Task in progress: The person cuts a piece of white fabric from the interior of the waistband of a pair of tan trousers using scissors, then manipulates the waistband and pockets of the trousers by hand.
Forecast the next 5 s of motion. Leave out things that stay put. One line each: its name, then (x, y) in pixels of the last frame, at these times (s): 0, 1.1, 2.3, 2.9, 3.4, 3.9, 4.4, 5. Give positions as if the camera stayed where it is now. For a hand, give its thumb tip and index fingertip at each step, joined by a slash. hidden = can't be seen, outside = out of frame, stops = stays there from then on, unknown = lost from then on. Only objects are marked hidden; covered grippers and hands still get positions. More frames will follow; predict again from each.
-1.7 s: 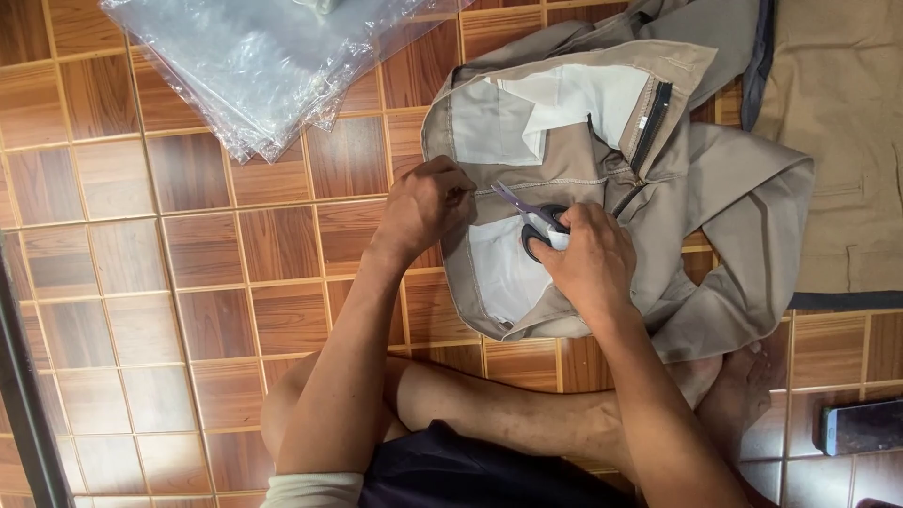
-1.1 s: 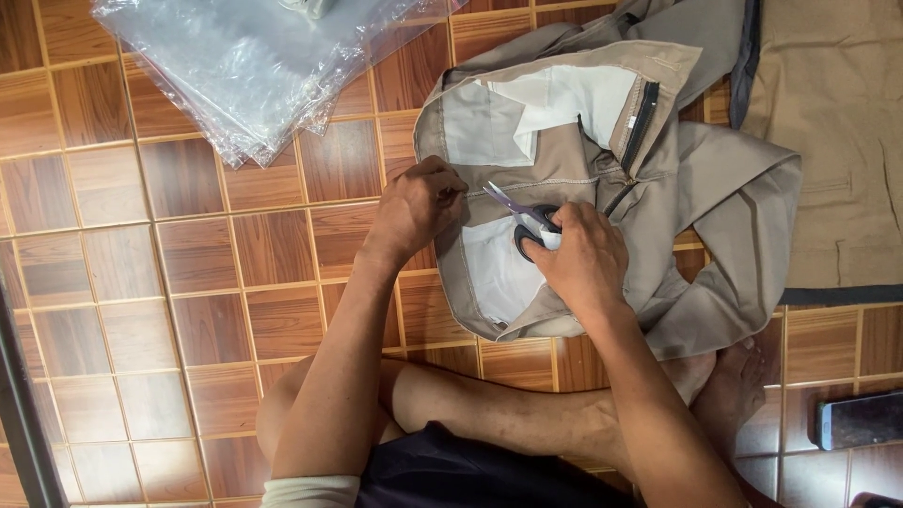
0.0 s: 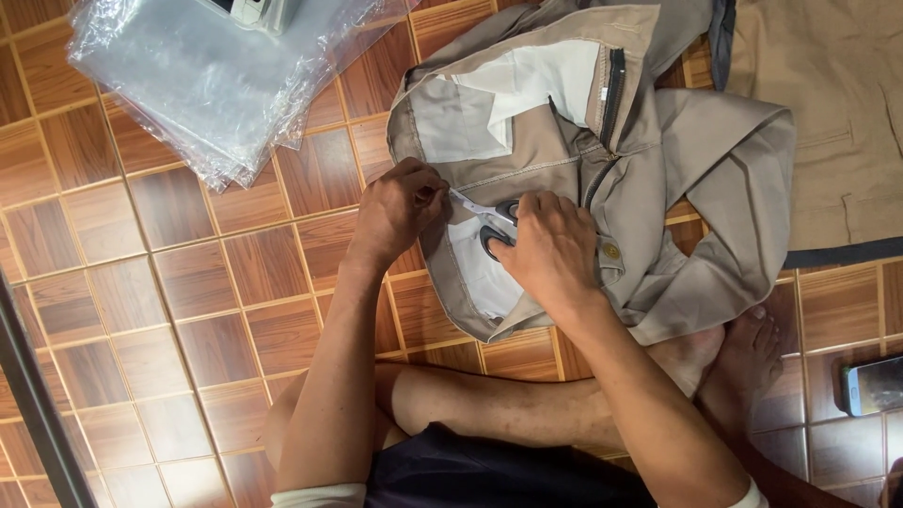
black-handled scissors: (490, 219) (477, 224) (490, 222) (487, 226) (484, 225) (478, 225) (478, 223) (876, 97)
left hand: (442, 195)/(442, 190) (422, 205)/(431, 188) (432, 207)/(438, 197) (431, 206)/(437, 196) (435, 203)/(435, 200) (434, 204)/(435, 204) (431, 199)/(432, 204) (301, 211)/(291, 238)
right hand: (487, 240)/(525, 223) (479, 243)/(515, 226) (486, 241)/(524, 226) (487, 243)/(524, 227) (484, 244)/(521, 228) (472, 241)/(509, 226) (490, 241)/(506, 228) (861, 99)/(866, 117)

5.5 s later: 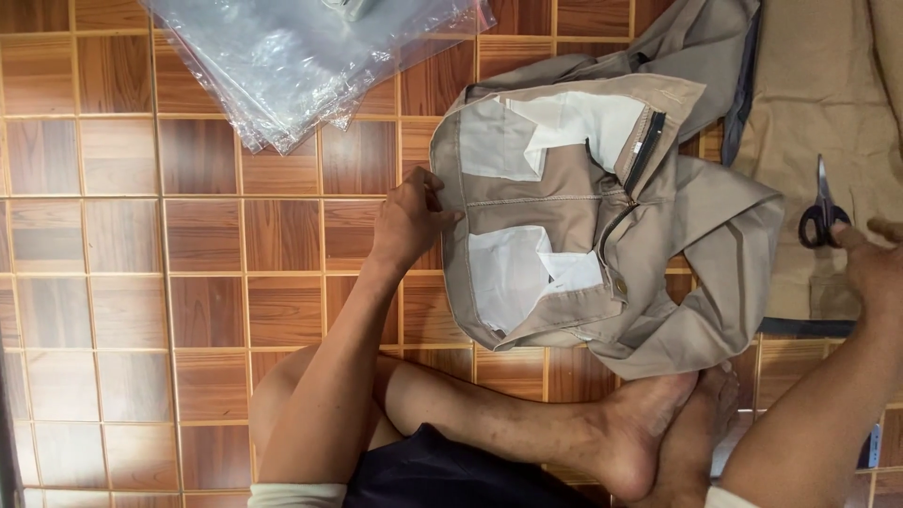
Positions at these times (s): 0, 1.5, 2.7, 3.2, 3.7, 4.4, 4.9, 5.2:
grey-tan trousers with white pocket lining: (621, 200) (609, 211) (616, 202) (631, 198) (631, 201) (615, 211) (601, 222) (588, 216)
left hand: (457, 218)/(435, 192) (498, 253)/(495, 179) (427, 237)/(402, 188) (436, 247)/(420, 165) (437, 251)/(420, 165) (493, 232)/(491, 176) (518, 264)/(518, 193) (540, 240)/(516, 189)
right hand: (836, 222)/(868, 225) (556, 239)/(563, 180) (519, 245)/(515, 199) (470, 211)/(463, 191) (464, 218)/(461, 212) (579, 203)/(587, 189) (659, 240)/(658, 200) (631, 241)/(637, 200)

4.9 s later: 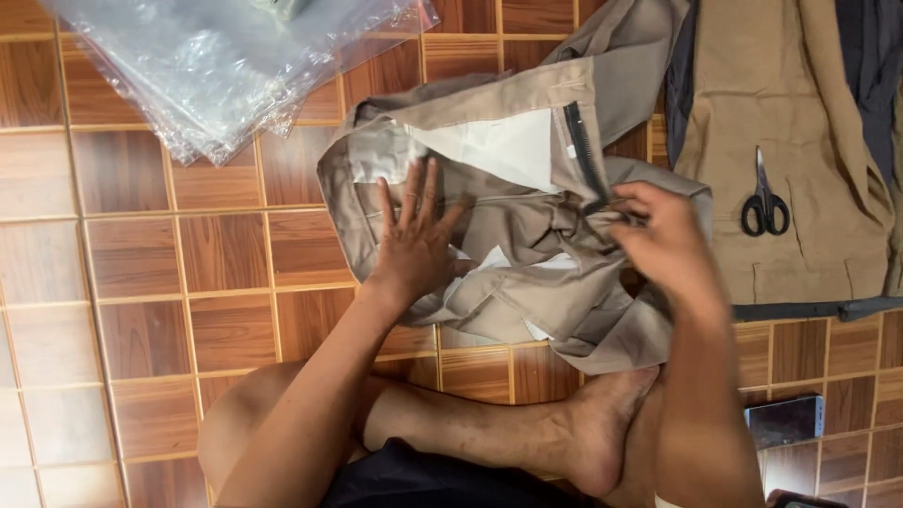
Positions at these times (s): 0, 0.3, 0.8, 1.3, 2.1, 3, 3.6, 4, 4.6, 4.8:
grey-tan trousers with white pocket lining: (557, 219) (542, 215) (533, 223) (523, 222) (520, 221) (513, 218) (502, 218) stops
left hand: (473, 271)/(469, 199) (495, 244)/(468, 193) (530, 212)/(493, 189) (517, 217)/(495, 212) (517, 245)/(514, 206) (503, 247)/(502, 223) (493, 232)/(477, 215) (445, 198)/(490, 193) (430, 176)/(461, 193) (499, 253)/(487, 215)
right hand: (608, 241)/(605, 200) (581, 243)/(585, 201) (530, 268)/(520, 239) (521, 258)/(532, 227) (532, 243)/(534, 226) (525, 222)/(523, 200) (521, 228)/(512, 199) (532, 231)/(525, 198) (513, 242)/(529, 196) (508, 235)/(522, 207)

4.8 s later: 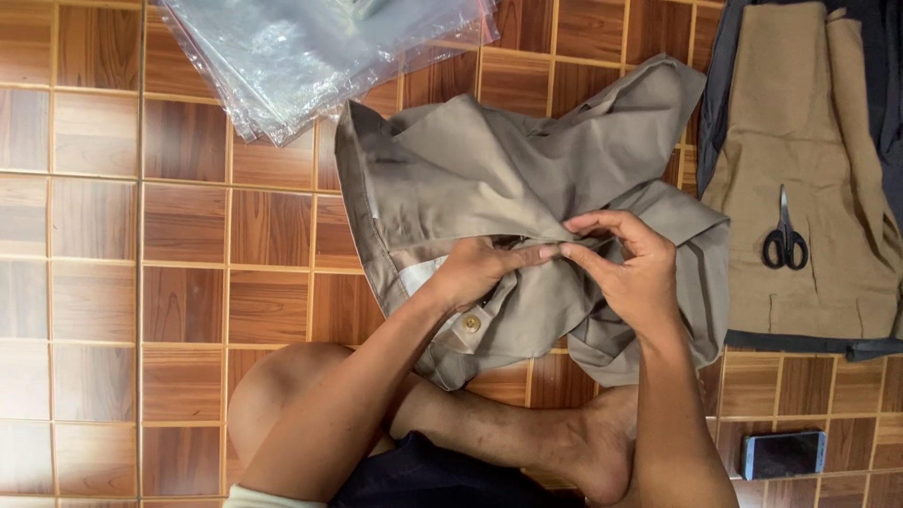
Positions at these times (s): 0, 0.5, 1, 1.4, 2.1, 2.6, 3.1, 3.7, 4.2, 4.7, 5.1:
black-handled scissors: (785, 236) (785, 236) (785, 236) (785, 236) (785, 236) (778, 233) (796, 232) (582, 260) (582, 262) (585, 263) (602, 256)
left hand: (546, 262)/(530, 226) (534, 255)/(518, 227) (542, 259)/(519, 229) (564, 249)/(529, 231) (562, 243)/(529, 225) (539, 228)/(538, 249) (534, 252)/(538, 245) (524, 222)/(506, 227) (530, 222)/(506, 226) (529, 221)/(508, 222) (538, 226)/(524, 225)
right hand: (557, 246)/(573, 221) (556, 238)/(558, 227) (546, 240)/(556, 228) (553, 235)/(557, 226) (562, 236)/(563, 229) (767, 252)/(785, 259) (783, 243)/(812, 245) (590, 286)/(611, 266) (589, 287)/(610, 271) (584, 280)/(610, 273) (602, 271)/(619, 267)

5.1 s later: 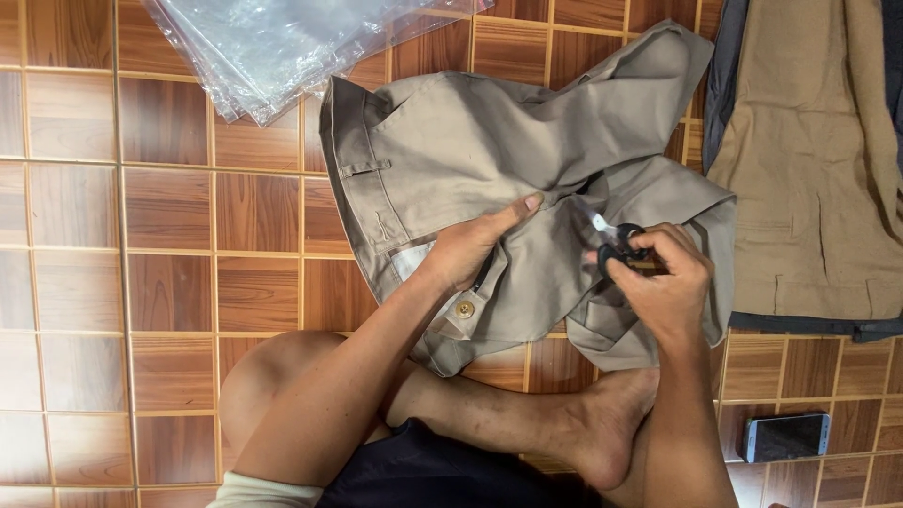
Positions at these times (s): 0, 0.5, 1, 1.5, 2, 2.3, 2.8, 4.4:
grey-tan trousers with white pocket lining: (539, 198) (536, 205) (543, 206) (546, 188) (546, 177) (534, 182) (547, 190) (574, 220)
black-handled scissors: (610, 236) (817, 214) (810, 221) (800, 230) stops
left hand: (542, 204)/(527, 204) (536, 217)/(534, 219) (469, 187)/(474, 190) (478, 188)/(467, 198) (458, 191)/(452, 192) (457, 193)/(453, 185) (393, 166)/(380, 143) (370, 223)/(381, 189)
right hand: (609, 252)/(627, 247) (808, 231)/(818, 244) (709, 175)/(719, 164) (496, 157)/(498, 128) (496, 125)/(498, 122) (579, 48)/(565, 74) (685, 93)/(685, 106) unknown

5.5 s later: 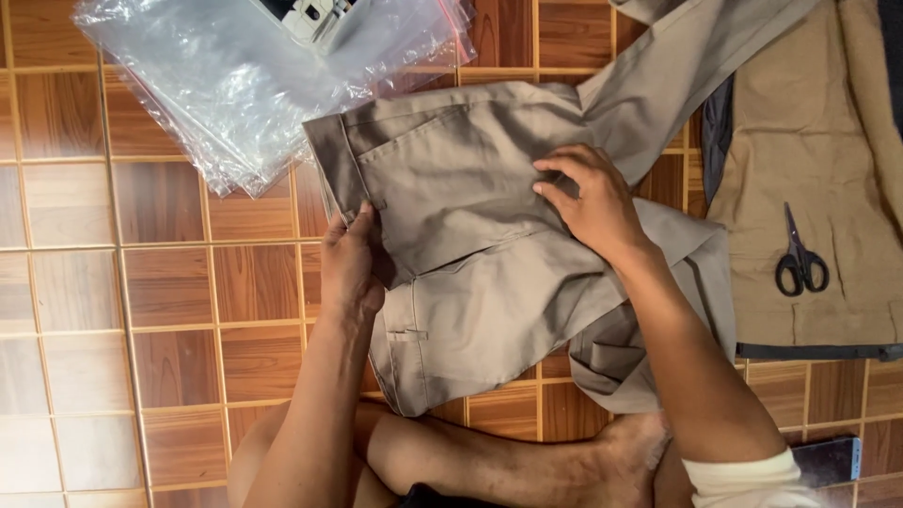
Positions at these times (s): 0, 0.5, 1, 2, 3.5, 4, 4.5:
grey-tan trousers with white pocket lining: (550, 233) (549, 226) (549, 228) (549, 233) (623, 269) (648, 293) (632, 296)
left hand: (373, 198)/(372, 201) (362, 196)/(366, 188) (363, 201)/(365, 187) (375, 224)/(365, 221) (429, 361)/(382, 320) (415, 365)/(397, 368) (431, 356)/(412, 349)
right hand: (540, 184)/(537, 164) (528, 183)/(531, 168) (528, 181)/(529, 169) (604, 55)/(603, 84) (756, 390)/(767, 362) outside (852, 387)/(869, 344)

